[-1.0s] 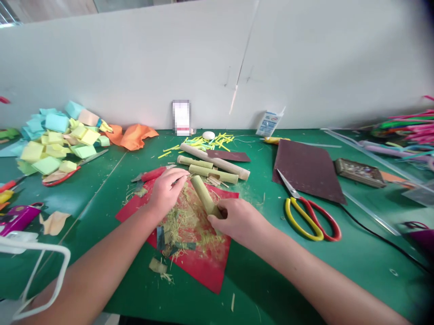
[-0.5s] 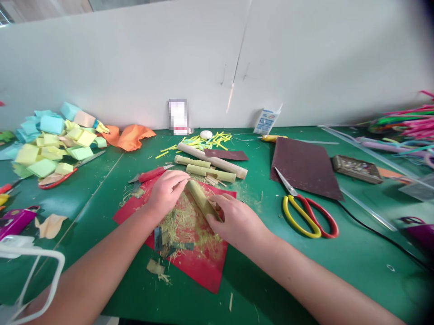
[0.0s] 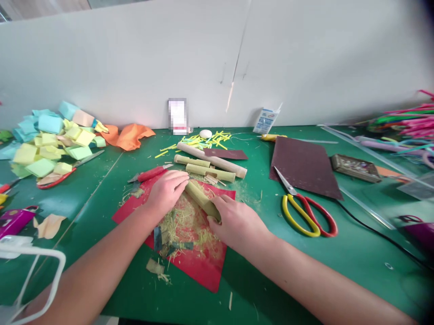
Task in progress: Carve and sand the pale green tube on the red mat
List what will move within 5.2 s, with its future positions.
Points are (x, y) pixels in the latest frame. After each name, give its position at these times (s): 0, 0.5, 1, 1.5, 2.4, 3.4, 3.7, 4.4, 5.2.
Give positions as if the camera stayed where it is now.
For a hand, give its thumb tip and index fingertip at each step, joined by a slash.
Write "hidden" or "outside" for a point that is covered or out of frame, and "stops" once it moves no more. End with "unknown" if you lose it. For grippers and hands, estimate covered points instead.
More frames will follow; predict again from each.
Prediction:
small dark sandpaper piece: hidden hidden (190, 183) (188, 180) (188, 178) (190, 181) (199, 193) (194, 187) (192, 185)
left hand: (187, 181)/(192, 177) (191, 186)/(196, 183) (189, 188)/(194, 184) (185, 185)/(190, 182) (191, 189)/(196, 188) (192, 191)/(196, 191) (191, 191)/(195, 190) (191, 196)/(197, 195) (192, 194)/(197, 193)

